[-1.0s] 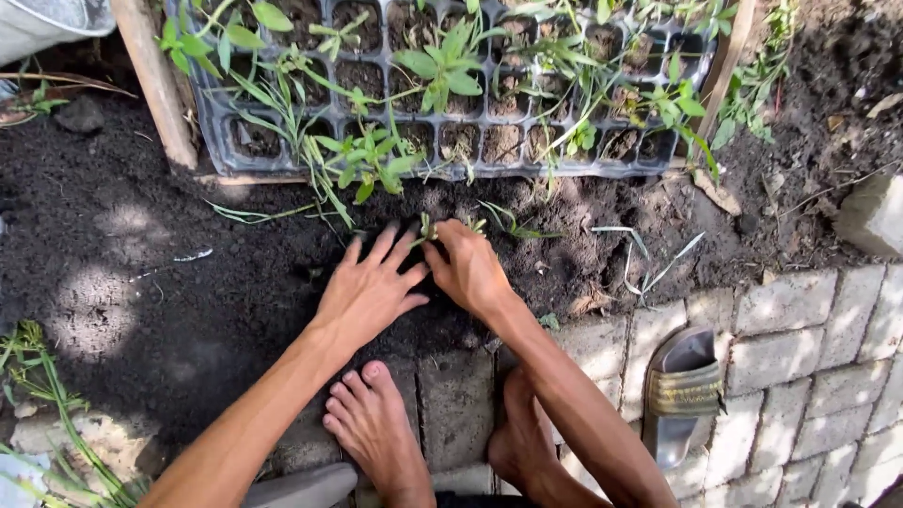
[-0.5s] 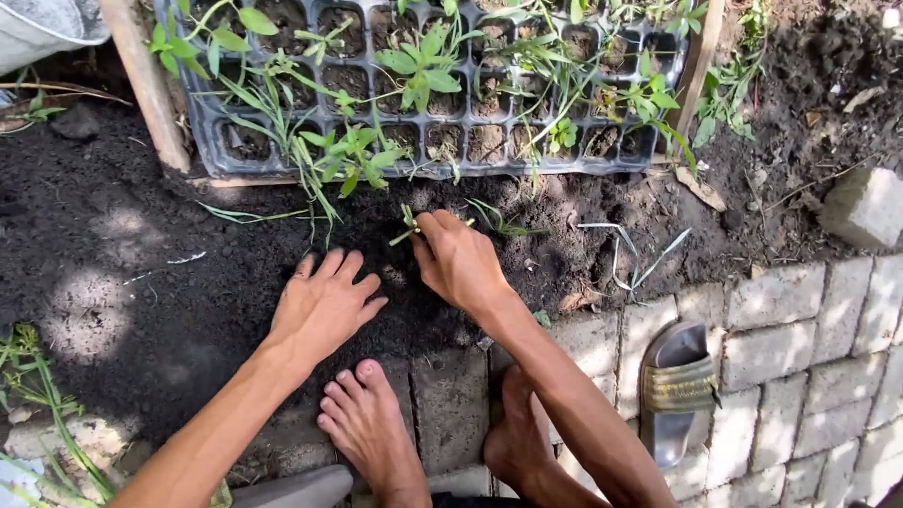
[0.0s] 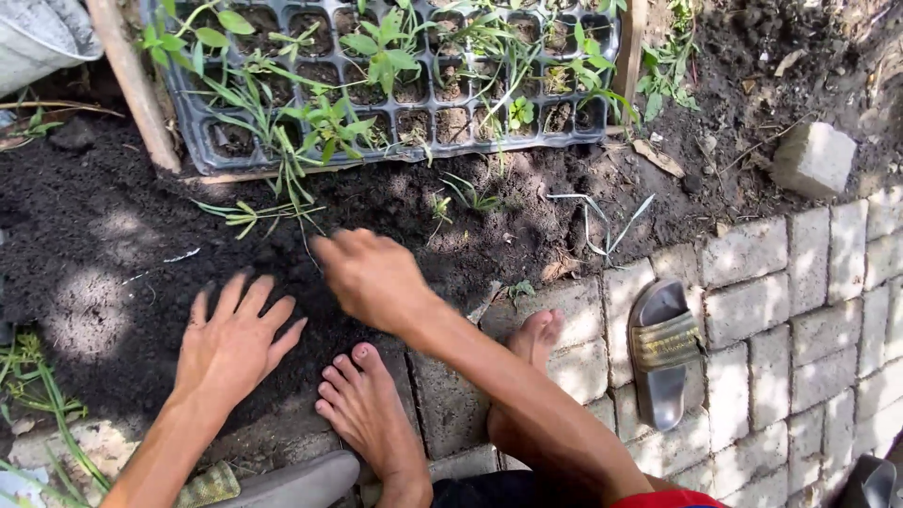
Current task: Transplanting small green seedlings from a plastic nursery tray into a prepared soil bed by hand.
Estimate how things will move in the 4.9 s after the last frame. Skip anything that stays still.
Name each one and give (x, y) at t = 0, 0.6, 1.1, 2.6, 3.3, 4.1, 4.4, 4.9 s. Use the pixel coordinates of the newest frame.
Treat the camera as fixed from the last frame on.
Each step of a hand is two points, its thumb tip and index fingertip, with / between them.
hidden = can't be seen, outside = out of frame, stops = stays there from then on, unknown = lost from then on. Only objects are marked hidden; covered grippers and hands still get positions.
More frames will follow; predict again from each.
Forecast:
tiny green seedling: (440, 209) (438, 217) (429, 210) (405, 217) (367, 223) (326, 229) hidden hidden
grass-like seedling with thin blades: (476, 199) (476, 199) (476, 199) (476, 199) (476, 199) (459, 209) (462, 204) (471, 202)
left hand: (299, 326)/(286, 303) (419, 264)/(424, 237) (420, 269)/(416, 246) (400, 268)/(400, 250) (289, 321)/(280, 299) (377, 256)/(379, 244) (338, 219)/(337, 217) (453, 264)/(462, 239)
right hand: (338, 266)/(328, 240) (432, 226)/(430, 212) (435, 225)/(435, 221) (420, 223)/(425, 217) (393, 195)/(385, 182) (464, 237)/(470, 218) (466, 220)/(463, 210) (473, 219)/(476, 216)

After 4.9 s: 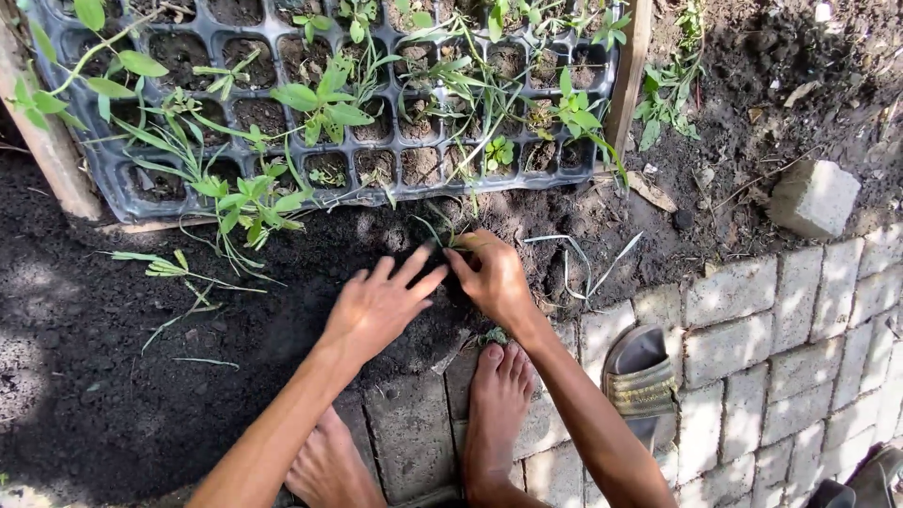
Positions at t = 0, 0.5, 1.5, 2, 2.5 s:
small pale green sprig with finger-like leaves: (167, 265) (167, 265) (167, 265) (102, 277) (94, 304)
grass-like seedling with thin blades: (446, 236) (453, 231) (474, 241) (397, 250) (438, 235)
left hand: (424, 301)/(436, 271) (440, 297)/(446, 269) (327, 309)/(325, 300) (241, 351)/(238, 339) (239, 344)/(222, 314)
right hand: (447, 254)/(450, 250) (448, 258)/(451, 254) (474, 266)/(480, 261) (418, 268)/(419, 263) (441, 255)/(441, 246)

